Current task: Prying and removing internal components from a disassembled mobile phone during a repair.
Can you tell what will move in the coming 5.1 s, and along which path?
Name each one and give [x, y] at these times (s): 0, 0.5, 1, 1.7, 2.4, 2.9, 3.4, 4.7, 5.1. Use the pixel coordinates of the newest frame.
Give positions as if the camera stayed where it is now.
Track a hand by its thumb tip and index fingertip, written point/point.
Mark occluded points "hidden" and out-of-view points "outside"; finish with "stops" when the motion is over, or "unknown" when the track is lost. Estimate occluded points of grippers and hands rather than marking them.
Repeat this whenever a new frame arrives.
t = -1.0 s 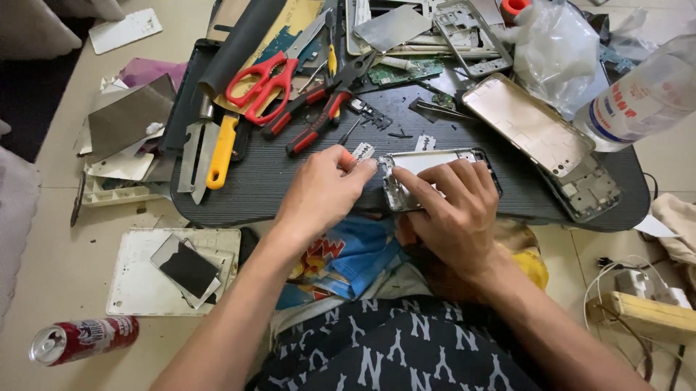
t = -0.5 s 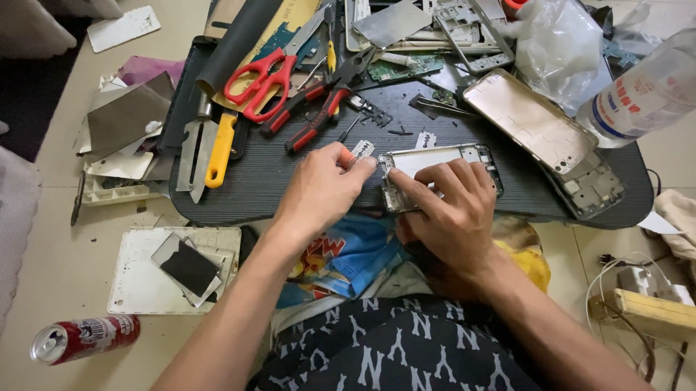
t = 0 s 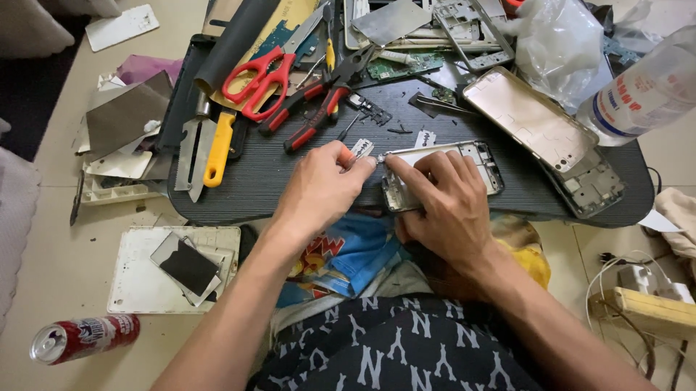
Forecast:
disassembled phone chassis: [439, 175] [440, 175] [436, 175] [435, 174] [424, 152] [433, 150] stops
left hand: [368, 164]/[361, 177] [371, 159]/[361, 177] [359, 174]/[347, 195] [359, 179]/[342, 194] [369, 146]/[366, 146] [362, 128]/[359, 128] [368, 127]/[350, 133] [377, 129]/[361, 133] [377, 128]/[361, 130]
right hand: [412, 193]/[386, 154] [417, 190]/[396, 176] [412, 191]/[387, 178] [403, 192]/[389, 183] [414, 202]/[396, 136] [394, 176]/[404, 121] [389, 180]/[404, 120] [394, 183]/[403, 128] [393, 183]/[404, 127]

